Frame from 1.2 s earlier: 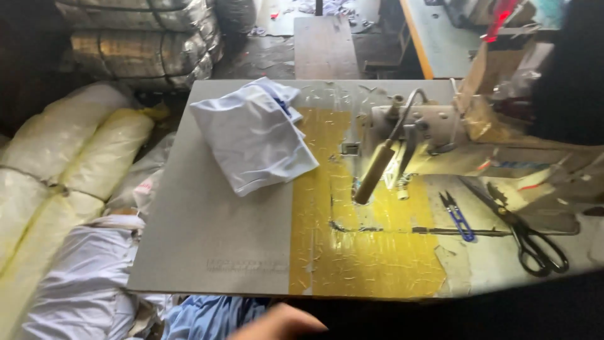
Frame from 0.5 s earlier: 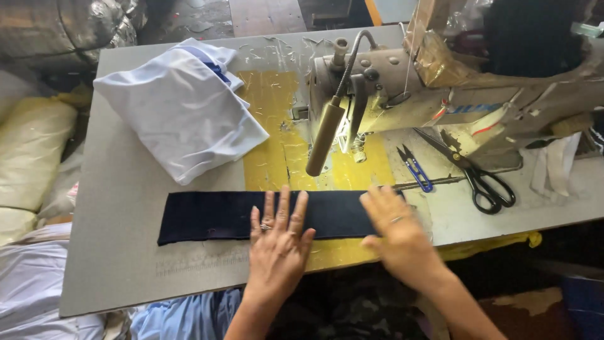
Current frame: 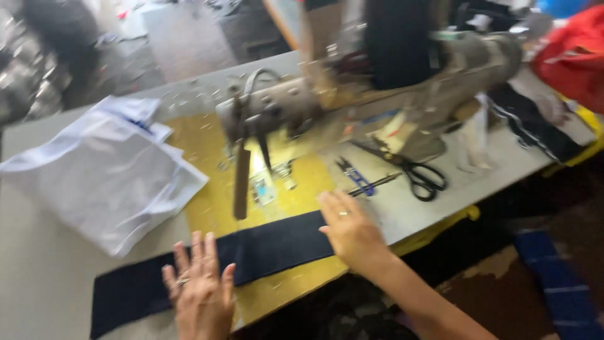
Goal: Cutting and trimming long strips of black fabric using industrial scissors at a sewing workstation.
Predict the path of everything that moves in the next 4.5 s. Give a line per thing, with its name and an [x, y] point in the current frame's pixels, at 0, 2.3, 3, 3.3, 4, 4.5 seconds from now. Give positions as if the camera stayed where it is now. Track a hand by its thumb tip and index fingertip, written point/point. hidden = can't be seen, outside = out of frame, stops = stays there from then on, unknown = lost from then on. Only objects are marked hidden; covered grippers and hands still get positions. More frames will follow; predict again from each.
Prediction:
navy fabric strip: [222, 263] [254, 314] [270, 286] [278, 324] [316, 269] [219, 267]
left hand: [230, 267]/[205, 237] [176, 297]/[150, 279] [229, 328]/[212, 329] [223, 339]/outside [290, 312]/[283, 297] [129, 274]/[149, 251]
right hand: [324, 228]/[321, 199] [359, 319]/[328, 318] [313, 266]/[318, 251] [323, 261]/[338, 234] [300, 215]/[293, 201] [275, 301]/[261, 302]

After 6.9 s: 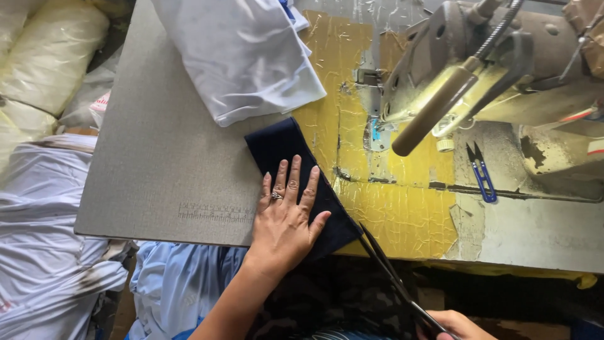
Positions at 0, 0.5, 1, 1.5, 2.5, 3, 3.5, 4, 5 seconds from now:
navy fabric strip: [302, 187] [305, 193] [306, 193] [306, 196] [309, 201] [317, 204] [317, 202] [319, 206] [321, 217]
large black scissors: [401, 288] [394, 287] [394, 290] [394, 293] [390, 296] [383, 283] [387, 287] [383, 283] [380, 279]
left hand: [328, 213]/[316, 168] [333, 219]/[323, 174] [334, 221]/[319, 174] [334, 222]/[319, 176] [340, 236]/[324, 188] [346, 241]/[325, 190] [349, 243]/[329, 191] [351, 247]/[326, 193] [324, 204]/[315, 162]
right hand: [435, 333]/outside [404, 330]/[387, 318] [411, 336]/[401, 327] [406, 338]/outside outside [389, 322]/[391, 328] [395, 335]/outside [383, 316]/[401, 330] [382, 315]/[404, 332]

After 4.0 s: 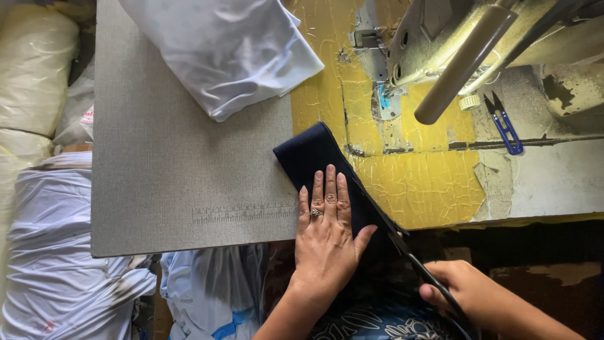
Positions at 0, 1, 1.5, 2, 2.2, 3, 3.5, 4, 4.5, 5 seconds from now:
navy fabric strip: [335, 189] [339, 200] [343, 205] [344, 203] [345, 204] [351, 208] [355, 214] stops
large black scissors: [413, 257] [409, 252] [403, 250] [407, 254] [407, 254] [396, 238] [392, 235] [392, 236] [392, 237] [389, 232]
left hand: [375, 226]/[341, 175] [340, 186]/[324, 143] [353, 205]/[323, 160] [356, 206]/[326, 161] [357, 206]/[326, 160] [367, 215]/[332, 168] [373, 227]/[338, 176] [375, 231]/[338, 180] [376, 236]/[340, 185] [377, 235]/[341, 184]
right hand: [418, 289]/[437, 299] [417, 287]/[441, 301] [408, 282]/[419, 292] [414, 290]/[438, 303] [415, 289]/[438, 304] [405, 279]/[430, 293] [398, 273]/[413, 284] [400, 278]/[421, 291] [393, 269]/[412, 286] [393, 265]/[414, 283]

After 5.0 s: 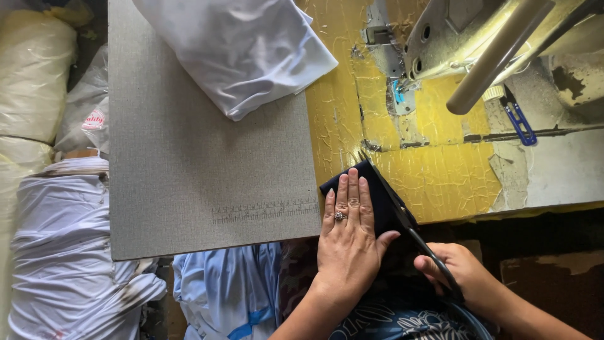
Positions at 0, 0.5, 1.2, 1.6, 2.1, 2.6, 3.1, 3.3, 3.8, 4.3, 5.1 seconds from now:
navy fabric strip: [377, 212] [377, 218] [380, 220] [349, 200] [327, 160] [324, 175] [374, 207] [414, 209] [409, 209] [425, 216] [457, 224]
large black scissors: [411, 227] [410, 232] [408, 226] [448, 214] [491, 121] [513, 134] stops
left hand: [398, 230]/[363, 180] [397, 236]/[361, 185] [397, 240]/[363, 187] [369, 207]/[353, 159] [362, 185]/[344, 133] [392, 206]/[379, 160] [432, 204]/[418, 201] [444, 209]/[430, 189] [418, 205]/[409, 194] [432, 216]/[420, 208] [416, 270]/[411, 259]
right hand: [416, 259]/[436, 277] [411, 262]/[439, 286] [408, 257]/[432, 278] [454, 256]/[482, 271] [474, 173]/[491, 156] [401, 214]/[416, 193] [429, 217]/[422, 189] [452, 215]/[454, 199] [464, 222]/[474, 189] [485, 222]/[484, 199] [556, 180]/[553, 154]

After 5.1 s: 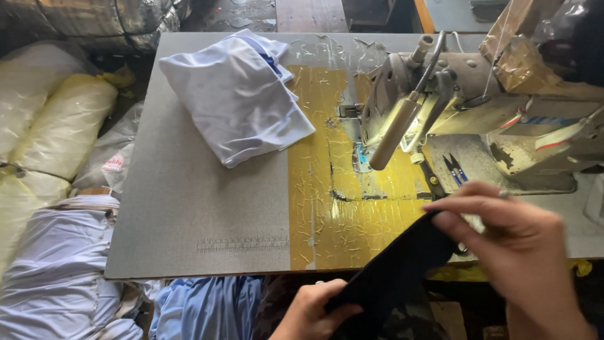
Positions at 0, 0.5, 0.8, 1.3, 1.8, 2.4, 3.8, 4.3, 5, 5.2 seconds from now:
navy fabric strip: [396, 267] [363, 245] [367, 258] [368, 256] [377, 256] [378, 258] [194, 168] stops
large black scissors: [434, 184] [434, 184] [434, 184] [440, 200] [462, 288] [433, 287] [512, 181] stops
black fabric strip with white edges: hidden hidden hidden hidden hidden hidden outside outside [320, 233] [306, 234]
left hand: [361, 309]/[357, 298] [278, 226]/[274, 216] [299, 233]/[297, 222] [346, 267]/[342, 264] [367, 278]/[361, 276] [364, 283]/[360, 281] unknown
right hand: [436, 224]/[430, 205] [445, 256]/[434, 241] [445, 273]/[434, 268] [451, 252]/[461, 227] [485, 321]/[489, 316] [454, 332]/[466, 312] outside outside [426, 234]/[421, 223] [420, 248]/[419, 246]

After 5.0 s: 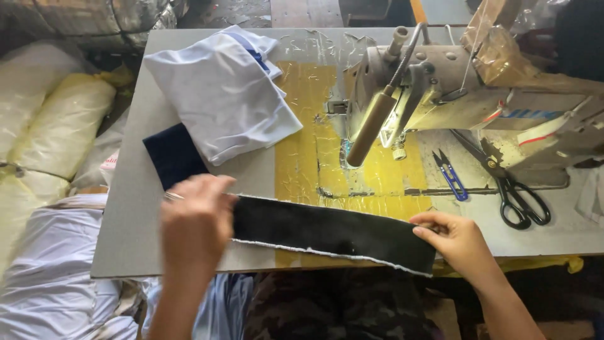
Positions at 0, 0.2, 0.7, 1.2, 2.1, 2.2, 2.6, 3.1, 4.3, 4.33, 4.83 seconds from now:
black fabric strip with white edges: [307, 231] [294, 232] [284, 228] [281, 228] [280, 226] [278, 226] [281, 228] [278, 229] [279, 231] stops
left hand: [229, 199]/[230, 182] [316, 242]/[303, 200] [399, 277]/[379, 266] [395, 281]/[373, 272] [403, 267]/[378, 251] [398, 266]/[380, 242] [389, 262]/[386, 227] [390, 262]/[385, 229] [379, 257]/[371, 224] [378, 256]/[371, 225] [376, 252]/[365, 246]
right hand: [415, 233]/[410, 222] [408, 247]/[408, 245] [404, 253]/[406, 251] [434, 234]/[432, 241] [386, 266]/[386, 255] [383, 257]/[388, 260] [423, 233]/[415, 249] [413, 236]/[408, 243] [380, 247]/[386, 253] [392, 242]/[397, 248] [586, 239]/[590, 255]

